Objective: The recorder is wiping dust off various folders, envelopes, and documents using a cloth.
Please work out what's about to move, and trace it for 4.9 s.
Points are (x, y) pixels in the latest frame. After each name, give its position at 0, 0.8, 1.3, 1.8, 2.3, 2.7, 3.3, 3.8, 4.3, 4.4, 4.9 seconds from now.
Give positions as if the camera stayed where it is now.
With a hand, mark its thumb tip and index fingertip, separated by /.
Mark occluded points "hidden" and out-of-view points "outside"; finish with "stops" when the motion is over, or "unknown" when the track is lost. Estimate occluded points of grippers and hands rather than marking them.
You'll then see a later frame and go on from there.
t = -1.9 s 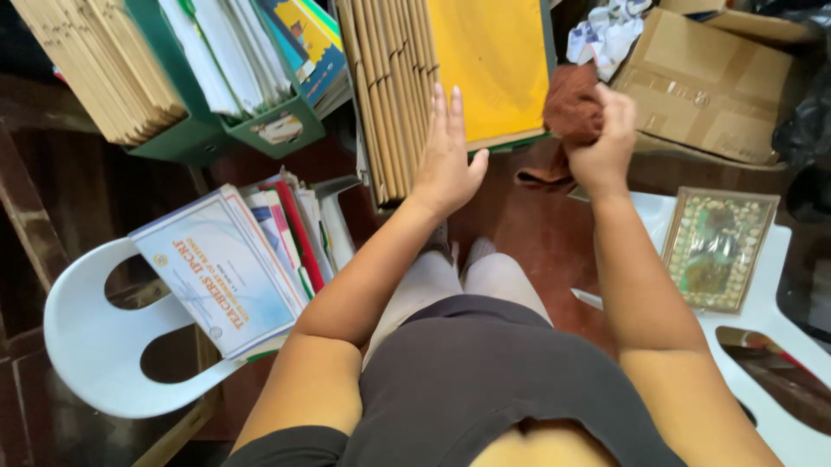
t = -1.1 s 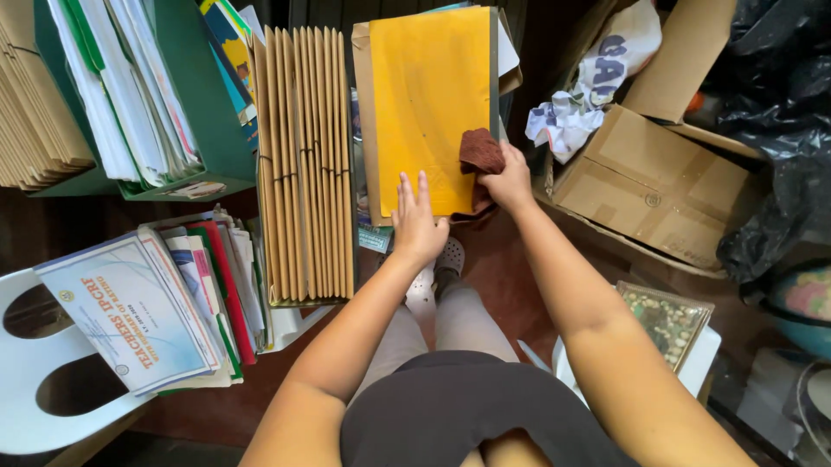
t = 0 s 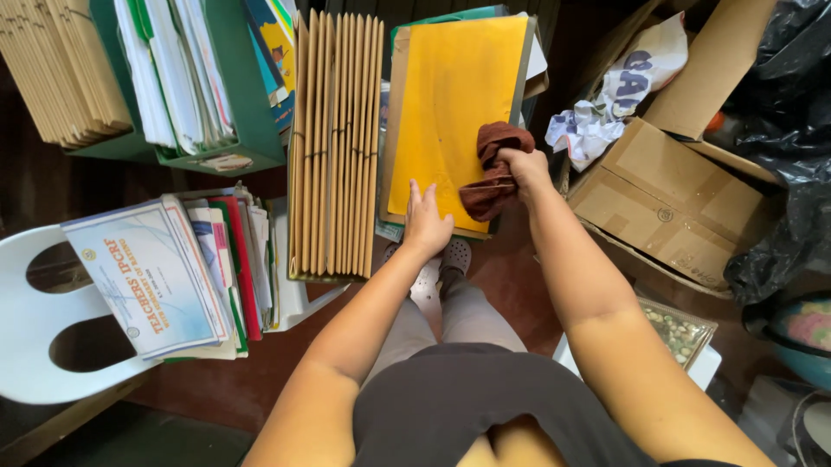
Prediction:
brown cloth: (496, 169) (531, 176) (520, 202) (374, 234) (246, 196) (385, 101) (263, 119) (427, 71) (415, 118) (505, 120) (229, 179)
yellow folder bundled with green folder and envelope: (457, 119) (501, 126) (473, 154) (319, 168) (340, 162) (349, 157) (360, 151) stops
left hand: (448, 217)/(432, 186) (422, 199)/(419, 188) (398, 220)/(384, 195) (266, 206)/(248, 174) (248, 218)/(238, 186) (258, 214)/(239, 186) (261, 213)/(238, 184) (259, 205)/(231, 173) (256, 195)/(233, 168) (252, 199)/(235, 169) (241, 202)/(236, 182)
right hand: (496, 157)/(506, 149) (550, 164)/(538, 158) (546, 197)/(531, 187) (389, 236)/(394, 228) (260, 236)/(239, 178) (385, 126)/(379, 124) (292, 154)/(272, 132) (444, 92)/(432, 52) (426, 161)/(421, 136) (504, 146)/(507, 121) (268, 207)/(242, 188)

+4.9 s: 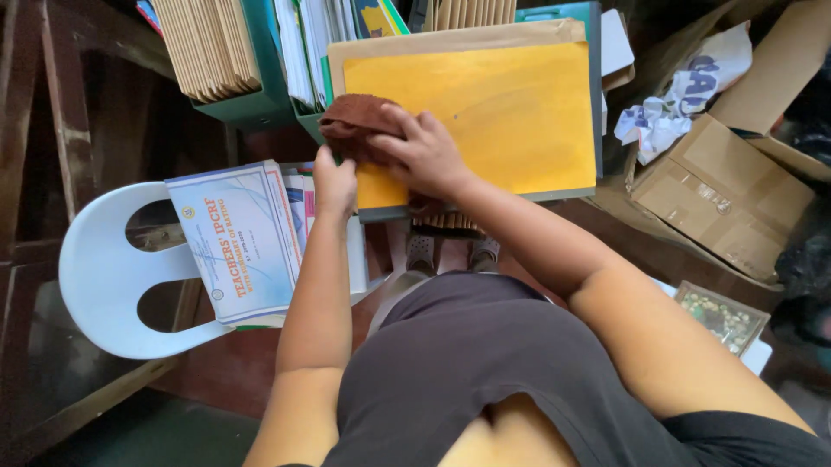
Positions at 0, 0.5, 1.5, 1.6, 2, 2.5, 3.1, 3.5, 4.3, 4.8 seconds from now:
brown cloth: (360, 127) (496, 18) (379, 128) (411, 127) (631, 114) (432, 85) (374, 89) (633, 67) (601, 64) (391, 43)
yellow folder bundled with green folder and envelope: (465, 123) (470, 127) (462, 128) (461, 127) (449, 124) (445, 117) (456, 126) (464, 123) (466, 114) (453, 124)
left hand: (347, 161)/(343, 142) (356, 161)/(351, 145) (346, 148)/(344, 132) (345, 149)/(339, 132) (343, 155)/(331, 139) (343, 163)/(332, 148) (353, 169)/(343, 158) (357, 167)/(348, 156) (358, 175)/(341, 146) (351, 191)/(340, 162)
right hand: (389, 160)/(372, 137) (503, 48)/(496, 11) (410, 169)/(392, 148) (439, 170)/(428, 147) (617, 138)/(636, 108) (455, 127)/(442, 111) (406, 120)/(388, 97) (617, 83)/(644, 54) (589, 99)/(596, 67) (404, 55)/(402, 41)

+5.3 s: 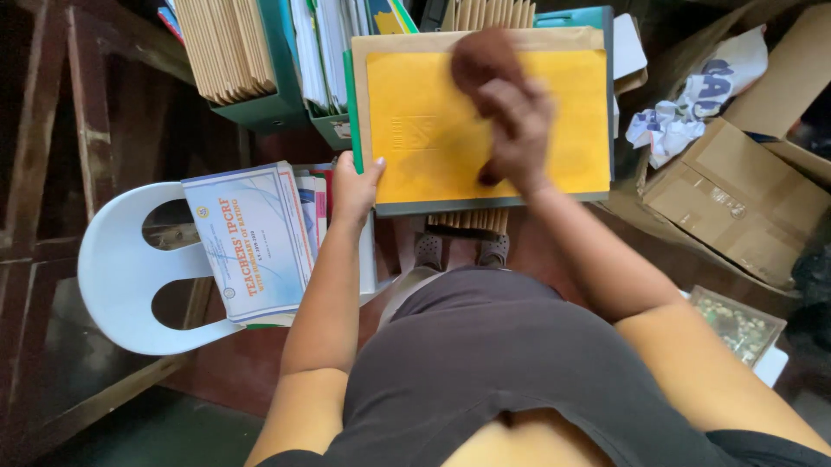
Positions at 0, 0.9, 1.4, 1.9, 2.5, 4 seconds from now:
brown cloth: (486, 67) (450, 153) (493, 89) (697, 142) (668, 122) (456, 74)
yellow folder bundled with green folder and envelope: (483, 122) (472, 123) (461, 87) (625, 89) (468, 129) (473, 132)
left hand: (378, 164)/(369, 159) (367, 151)/(362, 148) (325, 108)/(370, 102) (447, 157)/(448, 144) (364, 182)/(352, 156) (368, 171)/(365, 161)
right hand: (495, 111)/(483, 93) (451, 206)/(461, 166) (517, 124)/(504, 121) (755, 101)/(734, 85) (694, 133)/(700, 135) (473, 103)/(466, 82)

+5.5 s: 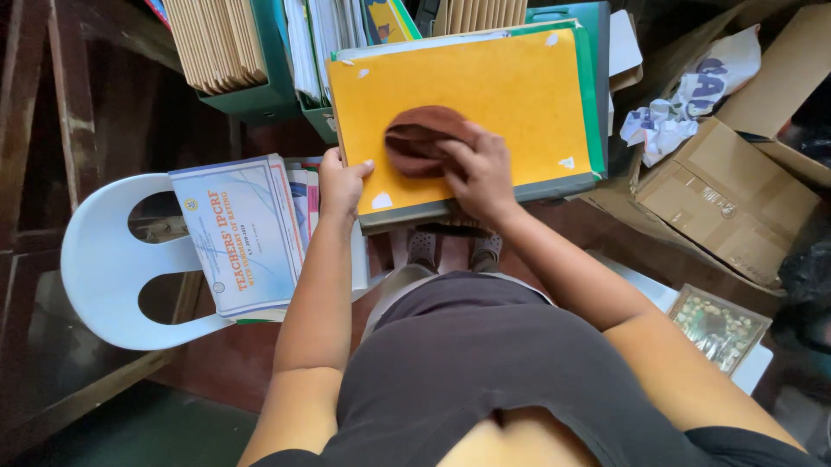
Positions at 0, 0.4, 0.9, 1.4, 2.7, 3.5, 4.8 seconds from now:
brown cloth: (426, 140) (603, 85) (529, 90) (398, 168) (377, 178) (532, 132) (475, 161)
yellow folder bundled with green folder and envelope: (461, 126) (452, 122) (452, 118) (460, 113) (464, 104) (456, 101) (476, 107)
left hand: (366, 162)/(349, 150) (361, 163)/(351, 152) (352, 155)/(348, 147) (355, 149)/(342, 142) (364, 165)/(371, 171) (357, 164)/(361, 161) (392, 169)/(385, 171)
right hand: (446, 168)/(437, 146) (599, 115)/(606, 86) (548, 127)/(532, 102) (430, 190)/(413, 175) (382, 210)/(381, 178) (524, 146)/(535, 126) (485, 185)/(484, 157)

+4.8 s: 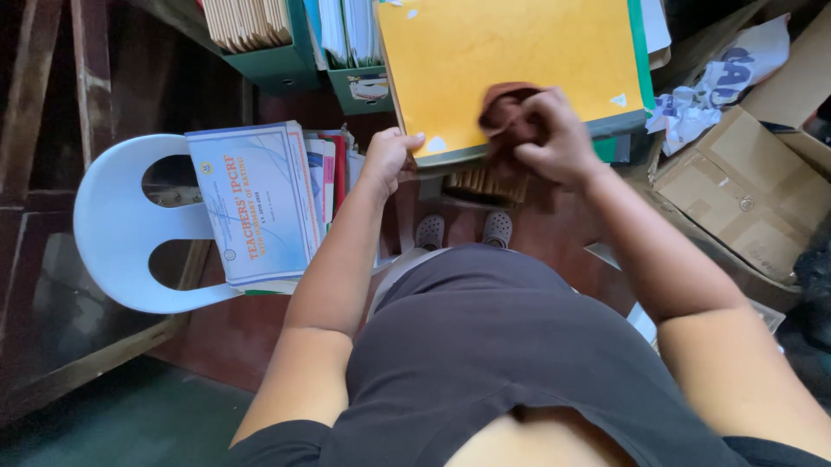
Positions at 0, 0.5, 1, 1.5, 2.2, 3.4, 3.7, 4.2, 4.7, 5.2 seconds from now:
brown cloth: (512, 123) (528, 126) (620, 115) (503, 119) (489, 92) (596, 40) (589, 80) (599, 130) (628, 99) (577, 116)
yellow folder bundled with green folder and envelope: (513, 71) (481, 63) (478, 57) (465, 69) (466, 65) (463, 55) (463, 37) (502, 47) (482, 62) (501, 55)
left hand: (421, 134)/(414, 137) (379, 121)/(376, 118) (492, 159)/(490, 134) (472, 143)/(472, 145) (477, 142)/(472, 140) (456, 143)/(473, 128) (417, 108)/(423, 88) (476, 101)/(411, 83) (401, 76)/(393, 15) (458, 73)/(445, 20)
right hand: (520, 149)/(522, 119) (542, 155)/(539, 120) (637, 125)/(651, 109) (510, 151)/(515, 125) (500, 121)/(499, 101) (580, 52)/(621, 32) (559, 91)/(595, 84) (571, 129)/(594, 124) (613, 108)/(649, 87) (563, 138)/(589, 117)

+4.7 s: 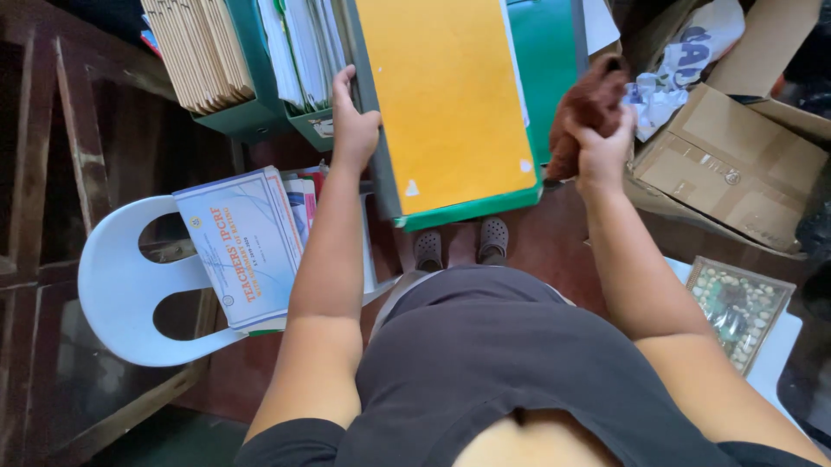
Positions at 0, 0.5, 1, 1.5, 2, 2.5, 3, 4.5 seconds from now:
brown cloth: (587, 114) (543, 133) (570, 127) (559, 125) (566, 116) (536, 102) (489, 135) outside
yellow folder bundled with green folder and envelope: (444, 97) (462, 87) (455, 83) (457, 86) (461, 92) (458, 93) (392, 104) (391, 74)
left hand: (370, 121)/(353, 68) (424, 109)/(405, 62) (513, 196)/(497, 138) (514, 186)/(497, 145) (502, 163)/(503, 154) (499, 148)/(495, 152) (372, 143)/(343, 97) (391, 156)/(383, 144)
right hand: (574, 124)/(605, 101) (534, 156)/(556, 132) (559, 136)/(590, 125) (549, 135)/(579, 113) (559, 130)/(585, 98) (536, 120)/(537, 83) (495, 163)/(499, 119) outside

